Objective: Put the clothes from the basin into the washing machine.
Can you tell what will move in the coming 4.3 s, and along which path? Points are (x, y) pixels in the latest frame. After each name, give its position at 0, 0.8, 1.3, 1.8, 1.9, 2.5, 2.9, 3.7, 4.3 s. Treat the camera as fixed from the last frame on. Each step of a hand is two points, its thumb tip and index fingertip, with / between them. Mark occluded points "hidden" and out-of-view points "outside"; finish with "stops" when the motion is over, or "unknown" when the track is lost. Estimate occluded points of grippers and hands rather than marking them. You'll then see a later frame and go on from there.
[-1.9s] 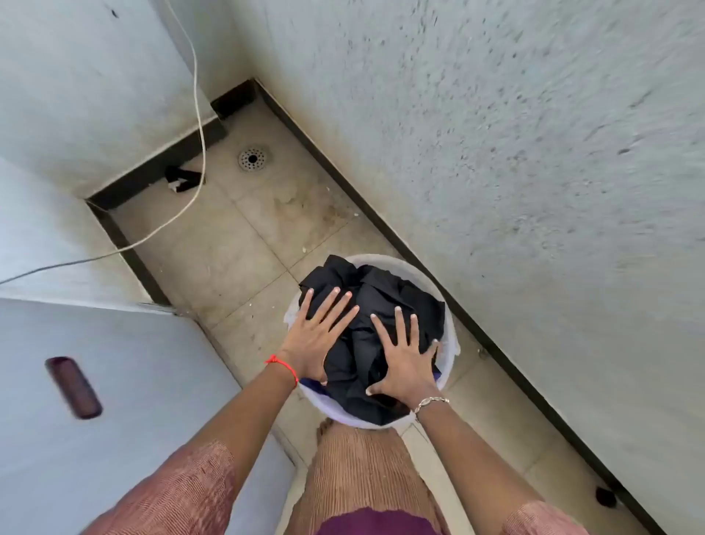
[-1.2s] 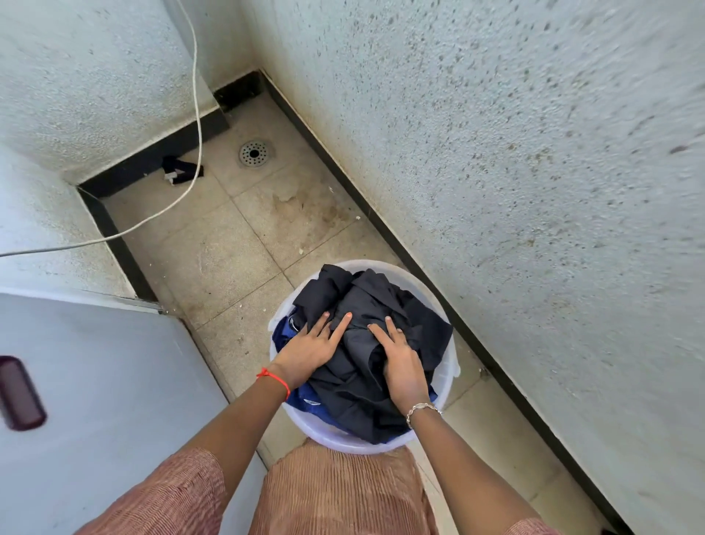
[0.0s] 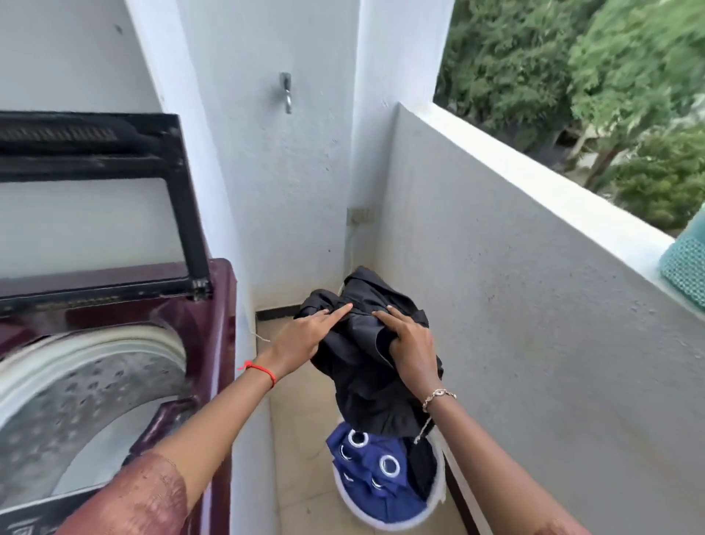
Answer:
black garment: (369, 351) outside outside (82, 426) (90, 435) (97, 461) (63, 468) stops
left hand: (307, 332)/(347, 297) outside outside outside/(56, 382) (12, 438)/(67, 398) (55, 468)/(82, 415) (57, 429)/(73, 383) (252, 455)/(273, 397) (362, 444)/(383, 404)
right hand: (404, 343)/(374, 312) (77, 303)/(16, 267) (61, 382)/(30, 360) (115, 403)/(90, 390) (119, 411)/(95, 399) (129, 460)/(128, 421) (102, 415)/(119, 386) (299, 446)/(317, 425) (403, 460)/(421, 429)

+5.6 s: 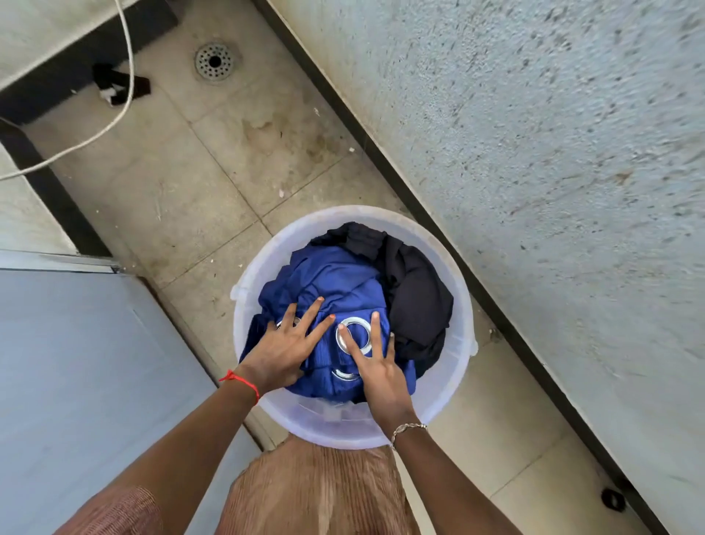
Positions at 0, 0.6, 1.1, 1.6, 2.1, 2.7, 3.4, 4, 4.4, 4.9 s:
blue eyelet curtain: (333, 314) (328, 381) hidden hidden hidden hidden hidden hidden hidden hidden
left hand: (275, 391)/(314, 323) (250, 409)/(312, 339) unknown
right hand: (396, 392)/(352, 334) (405, 433)/(338, 364) unknown

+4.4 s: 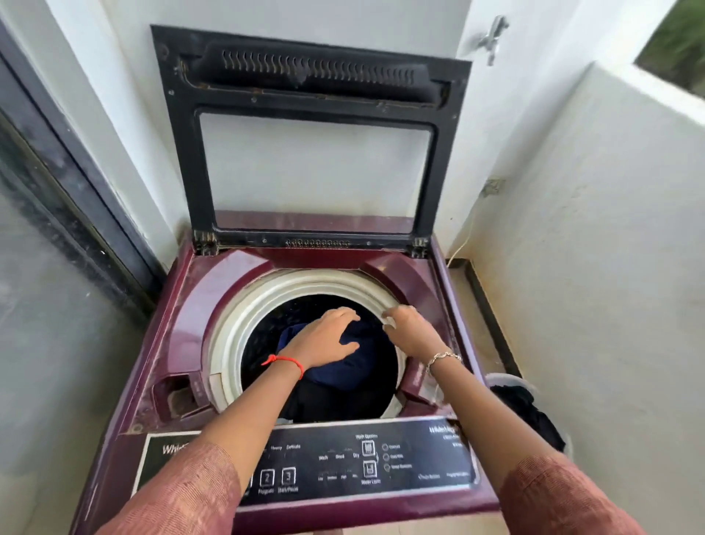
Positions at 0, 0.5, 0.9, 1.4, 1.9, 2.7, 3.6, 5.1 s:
charcoal garment with white tag: (531, 417) (531, 417) (531, 417) (531, 417) (531, 417) (531, 417) (554, 422) outside
left hand: (360, 340)/(361, 312) (502, 371)/(505, 338) (545, 403)/(557, 373) (540, 411)/(560, 393) (508, 418)/(530, 419) (489, 412)/(500, 420) (524, 386)/(547, 389) (540, 120)/(619, 64)
right hand: (390, 325)/(384, 317) (544, 380)/(545, 379) (622, 416)/(622, 418) (600, 468)/(592, 438) (559, 462)/(539, 429) (525, 471)/(505, 431) (586, 429)/(566, 399) outside

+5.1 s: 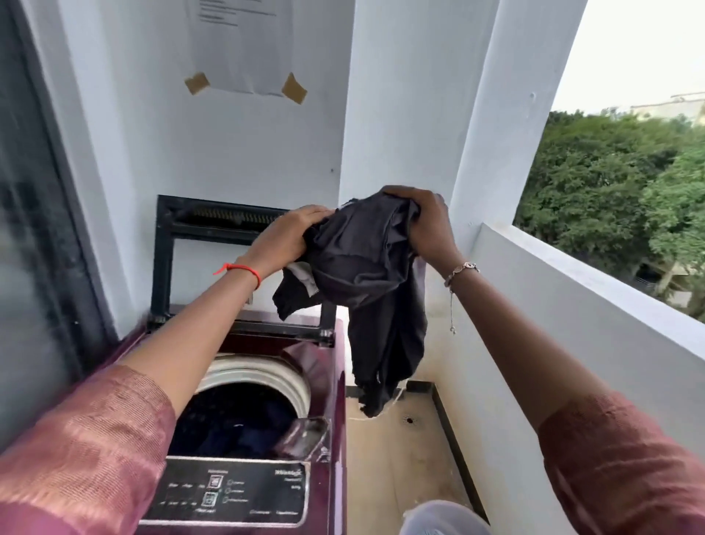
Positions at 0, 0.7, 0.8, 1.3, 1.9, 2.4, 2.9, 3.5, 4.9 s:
charcoal garment with white tag: (369, 270) (194, 298) (193, 325) (227, 403) (244, 416) (209, 451) (222, 445) (224, 440) hidden
left hand: (299, 234)/(332, 213) (153, 273)/(184, 254) (156, 297)/(187, 281) (169, 383)/(210, 363) (192, 399)/(225, 384) (178, 431)/(206, 423) (179, 477)/(195, 461) (247, 399)/(260, 392) outside/(464, 507)
right hand: (407, 213)/(382, 193) (249, 263)/(227, 236) (247, 290)/(230, 267) (250, 393)/(241, 379) (309, 377)/(311, 354) (225, 427)/(213, 425) (206, 484)/(203, 483) (278, 409)/(274, 408) outside

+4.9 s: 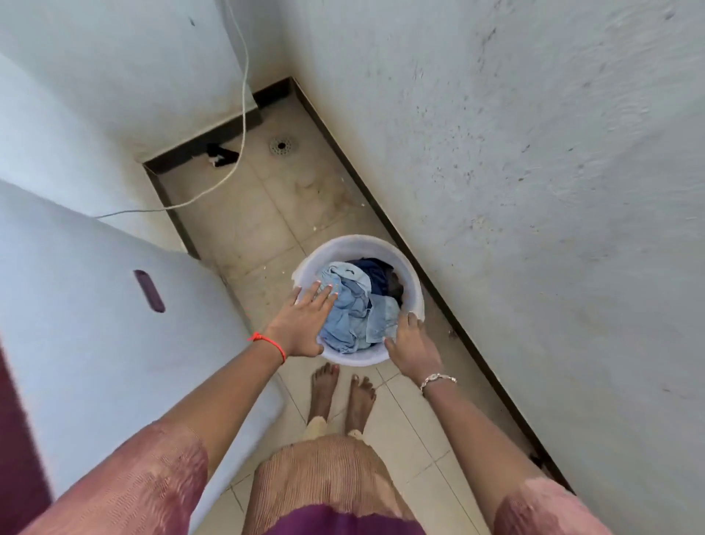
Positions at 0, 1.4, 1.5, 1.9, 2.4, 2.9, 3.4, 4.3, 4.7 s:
light blue denim garment: (352, 309) (349, 304) (351, 305) (356, 310) (347, 294) (7, 251) hidden outside outside
left hand: (320, 340)/(334, 288) (325, 312)/(334, 298) (326, 311)/(335, 297) (317, 314)/(332, 293) (249, 301)/(292, 252) outside unknown
right hand: (387, 335)/(403, 308) (365, 319)/(352, 306) (366, 317)/(353, 304) (380, 321)/(369, 313) (398, 303)/(342, 270) (213, 249)/outside unknown

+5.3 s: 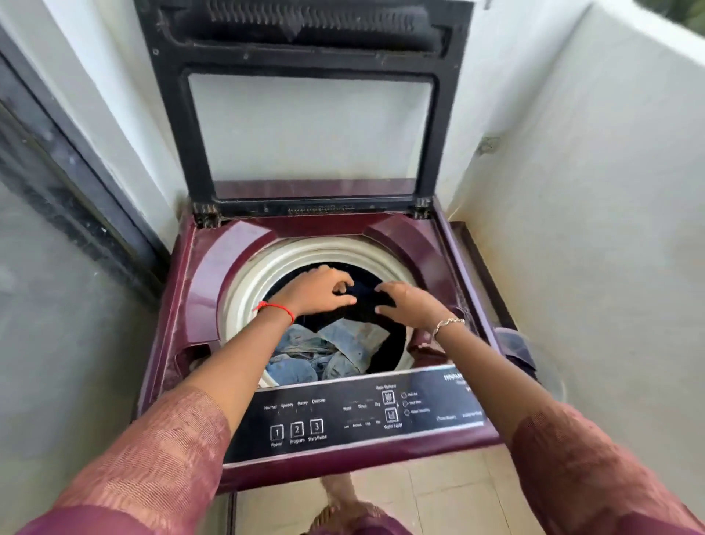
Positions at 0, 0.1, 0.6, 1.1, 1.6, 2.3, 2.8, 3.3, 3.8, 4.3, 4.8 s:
blue eyelet curtain: (515, 380) (515, 380) (515, 380) (515, 380) (515, 380) (515, 380) (515, 380) (514, 359) (548, 341) (648, 296) outside
left hand: (356, 299)/(352, 284) (380, 294)/(376, 282) (540, 340)/(537, 313) (595, 352)/(588, 340) (550, 357)/(557, 335) (492, 373)/(500, 353) (476, 389)/(491, 361) (469, 381)/(481, 368) (477, 369)/(495, 362) (543, 328)/(566, 322) (553, 284)/(585, 274)
right hand: (377, 307)/(376, 286) (401, 301)/(401, 287) (575, 339)/(573, 341) (639, 364)/(640, 371) (599, 384)/(602, 368) (514, 400)/(514, 376) (495, 403)/(500, 371) (503, 411)/(494, 389) (527, 386)/(518, 363) (580, 357)/(572, 331) (623, 339)/(608, 305)

